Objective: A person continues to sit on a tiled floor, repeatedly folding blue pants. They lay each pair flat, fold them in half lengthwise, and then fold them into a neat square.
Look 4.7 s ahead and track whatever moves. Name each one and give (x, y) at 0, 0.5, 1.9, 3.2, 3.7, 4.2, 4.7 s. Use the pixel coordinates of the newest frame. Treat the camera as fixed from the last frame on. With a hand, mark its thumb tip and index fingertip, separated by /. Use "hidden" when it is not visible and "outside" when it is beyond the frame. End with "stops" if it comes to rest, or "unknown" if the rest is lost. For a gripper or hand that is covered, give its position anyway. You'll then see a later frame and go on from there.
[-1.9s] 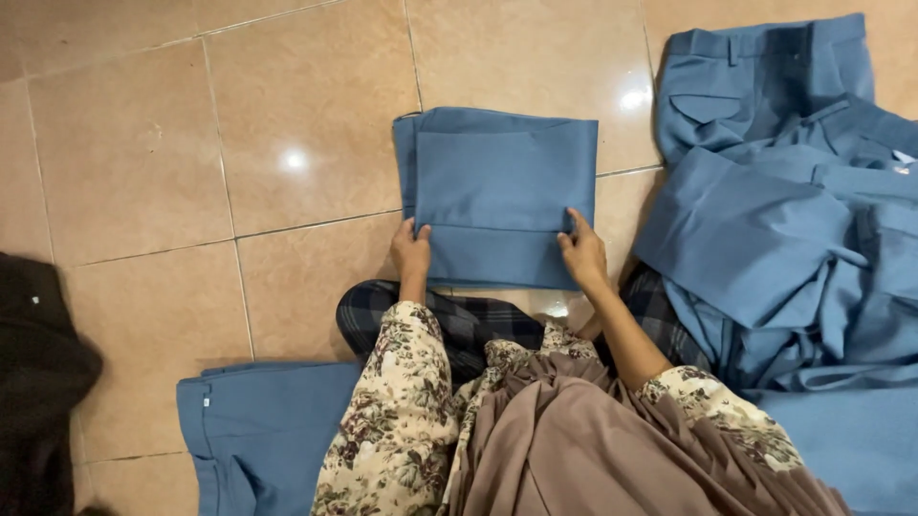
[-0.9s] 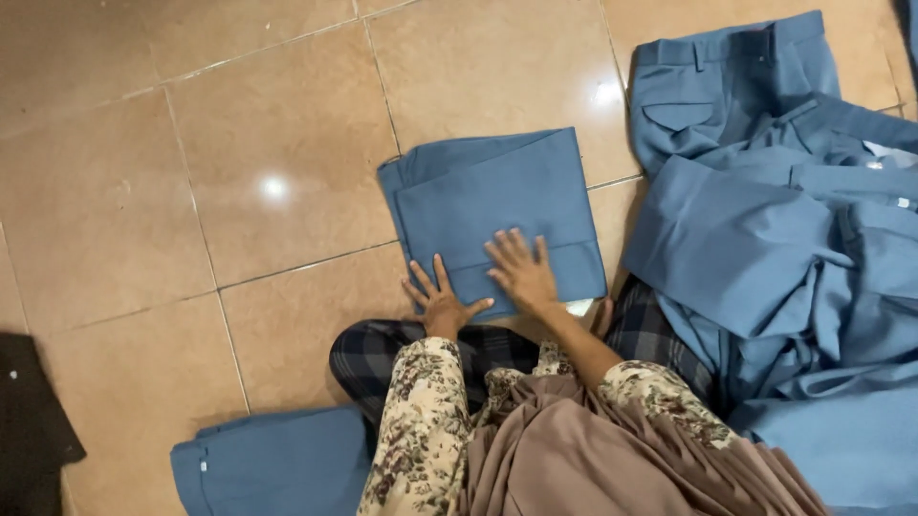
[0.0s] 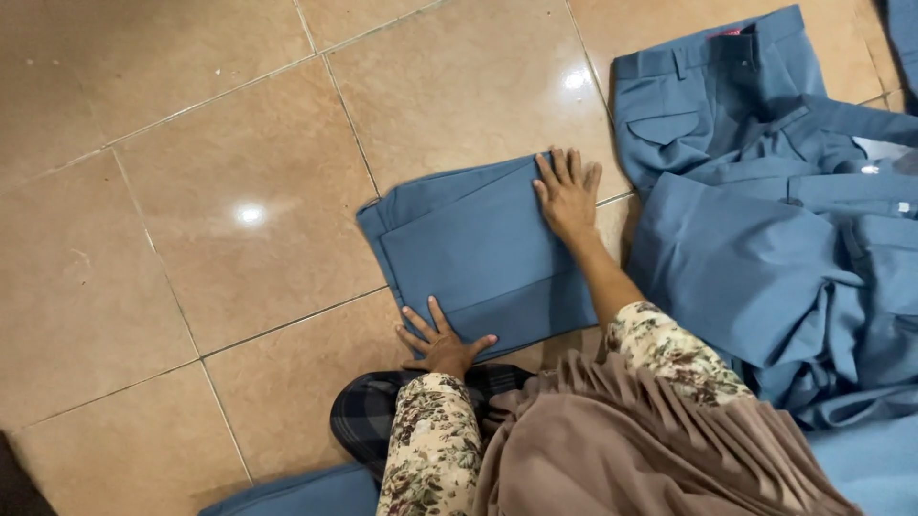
folded blue pants: (480, 258) (484, 253) (479, 260) (458, 249) (470, 253) (477, 254) (372, 313)
left hand: (495, 337)/(429, 298) (496, 337)/(429, 297) (443, 317)/(420, 318) (432, 307)/(413, 295) (427, 292)/(398, 296) (421, 277)/(412, 284) (311, 347)/(311, 351)
right hand: (531, 183)/(534, 156) (550, 275)/(558, 246) (527, 337)/(518, 273) (541, 298)/(541, 272) (548, 274)/(561, 260) (540, 239)/(550, 224) (412, 264)/(410, 245)

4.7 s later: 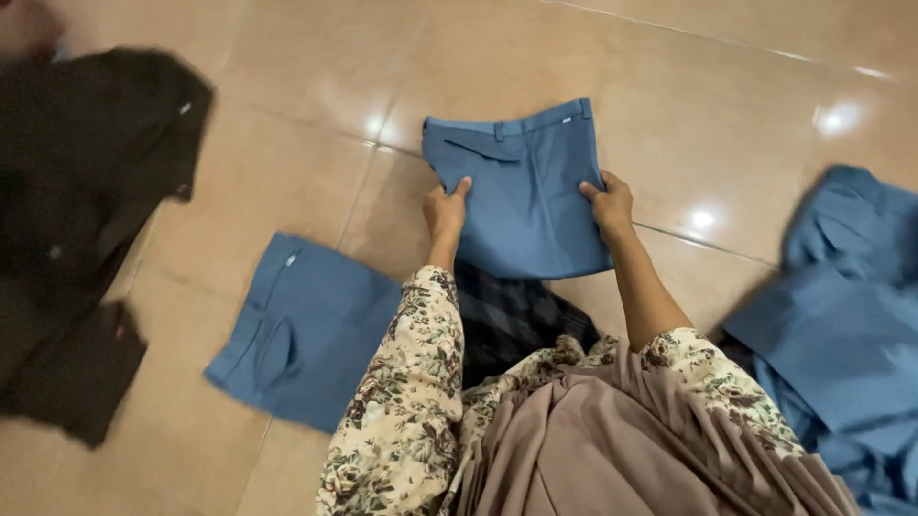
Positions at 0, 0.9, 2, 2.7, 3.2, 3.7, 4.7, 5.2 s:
folded blue pants: (521, 193) (464, 194) (351, 276) stops
blue pants with flap pocket: outside outside outside outside outside outside outside (869, 389)
left hand: (465, 178)/(452, 187) (414, 234)/(406, 241) (376, 279)/(335, 275) (482, 180)/(452, 157) (624, 190)/(609, 157) (802, 289)/(812, 249) (888, 402)/(880, 394) (733, 243)/(723, 229)
right hand: (580, 182)/(587, 171) (540, 182)/(546, 156) (393, 255)/(381, 225) (497, 177)/(503, 146) (649, 189)/(671, 165) (843, 303)/(894, 292) outside (788, 300)/(805, 275)

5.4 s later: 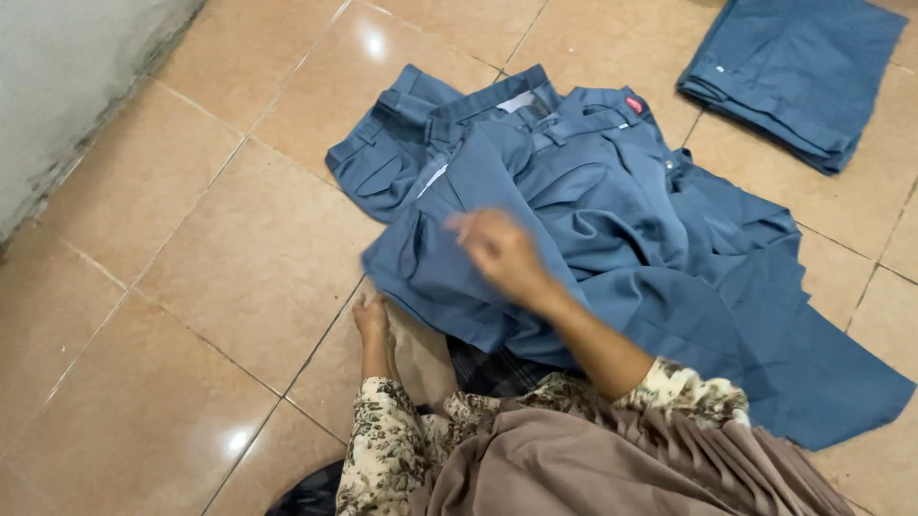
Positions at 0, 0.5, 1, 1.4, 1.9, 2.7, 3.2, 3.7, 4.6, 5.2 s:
blue pants with flap pocket: (495, 272) (513, 290) (497, 315) (474, 306) (428, 361) (416, 364) (409, 369) (315, 229) (394, 329) (354, 363)
left hand: (384, 295)/(375, 295) (383, 215)/(368, 224) (366, 290)/(354, 298) (313, 295)/(320, 307) (298, 338)/(290, 339) (259, 332)/(246, 338) (244, 351)/(228, 357) (166, 359)/(137, 370) (329, 376)/(374, 379) (244, 442)/(260, 445)
right hand: (453, 243)/(454, 232) (433, 287)/(412, 266) (430, 229)/(445, 200) (359, 230)/(356, 222) (330, 364)/(294, 368) (443, 343)/(444, 354) (440, 352)/(444, 346) unknown

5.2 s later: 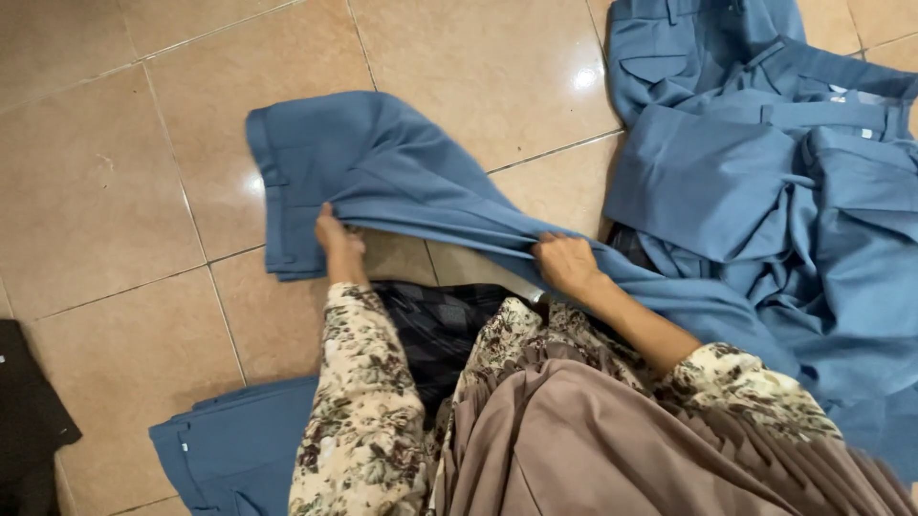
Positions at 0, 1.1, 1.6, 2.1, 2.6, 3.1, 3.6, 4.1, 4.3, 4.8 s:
blue pants with flap pocket: (473, 208) (378, 218) (377, 213) (354, 184) (352, 195) (343, 193) (333, 185) (376, 200) (383, 212) (388, 213)
left hand: (327, 198)/(331, 211) (254, 299)/(241, 316) (416, 256)/(417, 227) (327, 212)/(319, 168) (340, 223)/(327, 188) (321, 233)/(308, 198) (303, 225)/(286, 191) (375, 267)/(367, 248) (389, 274)/(391, 270) (426, 265)/(428, 262)
right hand: (540, 255)/(540, 258) (506, 235)/(497, 233) (508, 226)/(500, 211) (525, 161)/(512, 146) (476, 242)/(476, 242) (482, 230)/(475, 223) (497, 174)/(486, 170) (563, 188)/(559, 192) (571, 228)/(562, 218) (556, 194)/(568, 180)

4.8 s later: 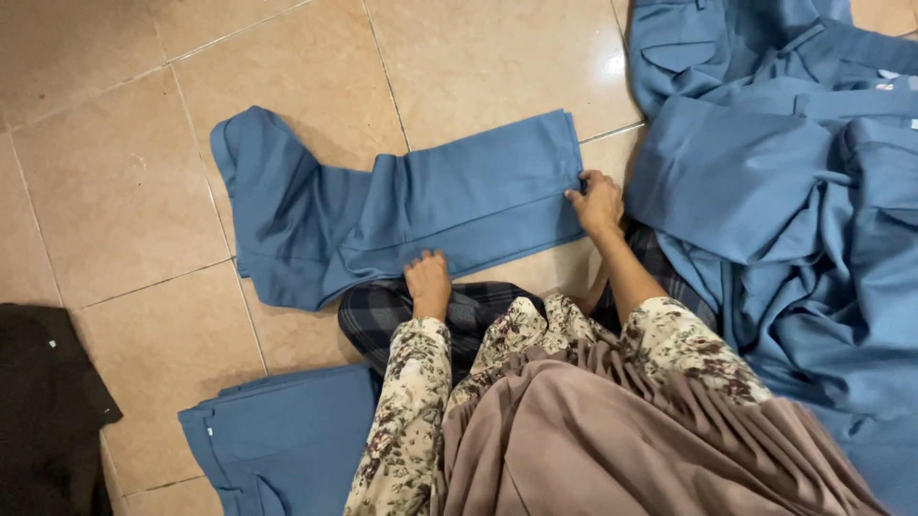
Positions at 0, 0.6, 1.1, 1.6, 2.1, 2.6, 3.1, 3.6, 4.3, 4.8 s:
blue pants with flap pocket: (399, 212) (398, 212) (399, 216) (403, 215) (399, 218) (474, 179) (427, 176) (416, 180) (488, 161) (471, 177)
left hand: (436, 264)/(439, 260) (450, 271)/(442, 266) (448, 238)/(431, 212) (459, 247)/(446, 221) (441, 249)/(419, 232) (545, 192)/(523, 182) (475, 187)/(491, 187) (417, 220)/(409, 221) (511, 239)/(504, 205) (394, 200)/(421, 207)
right hand: (569, 191)/(582, 177) (574, 202)/(591, 193) (505, 216)/(500, 192) (550, 201)/(546, 181) (570, 202)/(589, 190) (656, 134)/(717, 57) (502, 163)/(527, 86) (571, 191)/(585, 164) (629, 131)/(640, 99) (463, 227)/(448, 189)

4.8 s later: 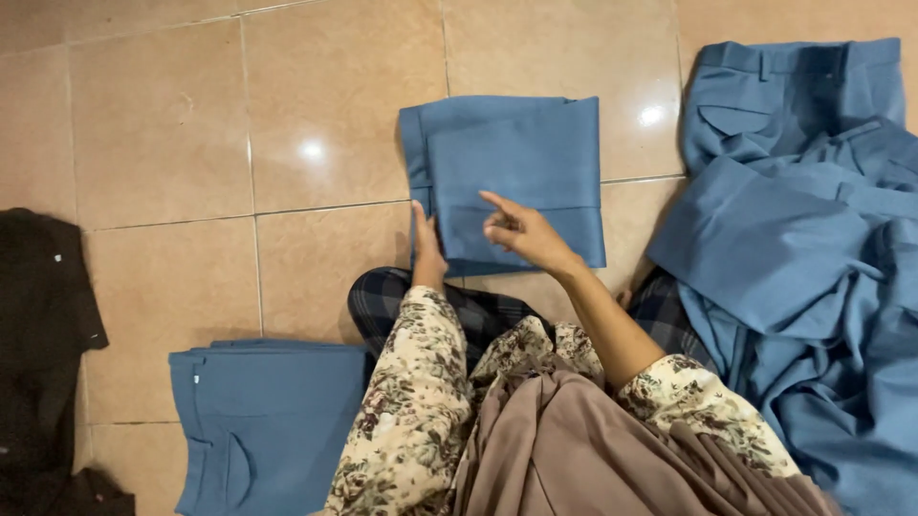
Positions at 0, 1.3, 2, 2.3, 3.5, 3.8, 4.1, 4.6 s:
blue pants with flap pocket: (505, 186) (476, 212) (486, 182) (486, 184) (505, 197) (503, 196) (456, 192) (510, 188)
left hand: (427, 191)/(448, 205) (432, 243)/(430, 239) (522, 220)/(510, 204) (497, 244)/(490, 225) (456, 208)/(437, 213) (450, 196)/(437, 200) (400, 198)/(389, 202) (446, 178)/(436, 182)
right hand: (491, 231)/(485, 192) (546, 277)/(542, 239) (552, 251)/(559, 236) (556, 255)/(560, 244) (565, 194)/(580, 186) (559, 179)/(570, 169) (505, 158)/(514, 144) (564, 162)/(575, 150)

